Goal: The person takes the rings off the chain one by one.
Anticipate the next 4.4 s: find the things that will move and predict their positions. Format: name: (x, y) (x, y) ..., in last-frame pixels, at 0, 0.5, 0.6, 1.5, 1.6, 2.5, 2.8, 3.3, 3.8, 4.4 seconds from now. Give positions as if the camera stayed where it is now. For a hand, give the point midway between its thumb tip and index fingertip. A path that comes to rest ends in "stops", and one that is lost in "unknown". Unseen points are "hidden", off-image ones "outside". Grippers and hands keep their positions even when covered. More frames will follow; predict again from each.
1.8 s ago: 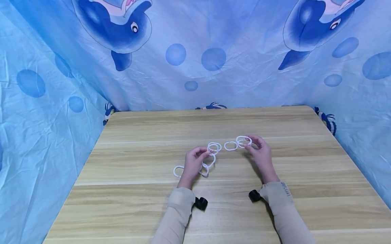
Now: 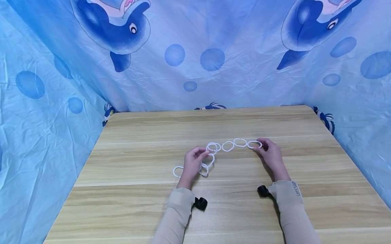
white plastic ring: (212, 148) (212, 148) (212, 148) (212, 148) (212, 148) (212, 148) (214, 150) (215, 153) stops
right hand: (254, 144) (254, 145) (254, 146) (253, 143) (251, 142) (227, 147) (222, 147) (217, 149) stops

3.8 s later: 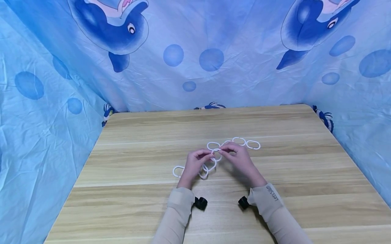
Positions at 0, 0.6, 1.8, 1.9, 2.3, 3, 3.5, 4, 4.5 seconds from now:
white plastic ring: (216, 155) (217, 155) (220, 149) (220, 148) (224, 145) stops
white plastic ring: (210, 164) (212, 163) (215, 160) (215, 159) (214, 154) (213, 152) (213, 149) stops
chain of white plastic rings: (202, 171) (203, 170) (205, 170) (205, 170) (205, 168) (204, 167) (206, 164) (204, 161) (204, 161)
left hand: (210, 155) (211, 156) (217, 164) (217, 164) (215, 158) (212, 155) (209, 152) (204, 149) (203, 150)
right hand: (216, 152) (216, 151) (222, 146) (222, 145) (225, 142) (227, 141) (228, 142) (226, 142) (225, 144)

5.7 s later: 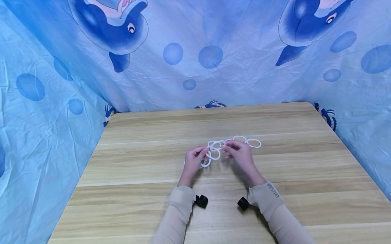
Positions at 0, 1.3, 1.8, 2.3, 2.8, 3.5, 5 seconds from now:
white plastic ring: (218, 145) (217, 146) (217, 147) (217, 146) (218, 145) (219, 143) (239, 139)
right hand: (220, 146) (218, 147) (219, 147) (218, 147) (220, 146) (221, 145) (242, 143)

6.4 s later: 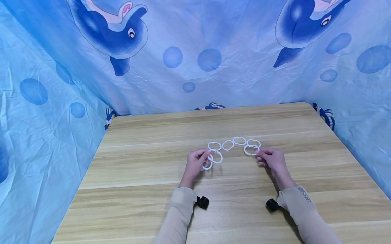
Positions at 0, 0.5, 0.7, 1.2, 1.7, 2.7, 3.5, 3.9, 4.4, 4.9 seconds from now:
right hand: (254, 153) (255, 154) (255, 154) (255, 154) (252, 151) (222, 154) (214, 156) (214, 155) (214, 154) (217, 152)

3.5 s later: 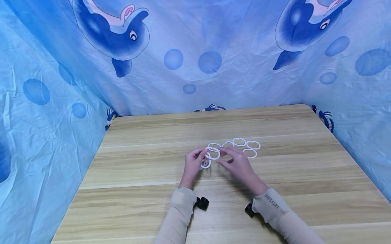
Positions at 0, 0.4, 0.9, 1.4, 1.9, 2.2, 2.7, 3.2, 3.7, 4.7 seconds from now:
white plastic ring: (213, 153) (214, 153) (216, 153) (218, 151) (221, 147) (222, 146) (224, 146) (222, 149) (220, 153) (218, 156)
chain of white plastic rings: (206, 163) (207, 163) (208, 163) (210, 164) (214, 159) (214, 158) (211, 159) stops
left hand: (205, 152) (206, 152) (208, 152) (210, 153) (214, 156) (214, 156) (212, 153) stops
right hand: (214, 156) (214, 156) (214, 155) (217, 153) (221, 149) (222, 148) (224, 148) (223, 150) (220, 154) (218, 158)

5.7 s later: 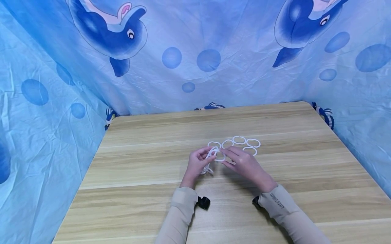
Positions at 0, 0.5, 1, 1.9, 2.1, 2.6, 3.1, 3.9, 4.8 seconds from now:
white plastic ring: (218, 155) (219, 156) (220, 156) (223, 157) (224, 157) (226, 155) (233, 148) (254, 140) (243, 151)
right hand: (218, 158) (218, 158) (219, 158) (223, 159) (224, 158) (227, 157) (235, 150) (256, 142) (244, 152)

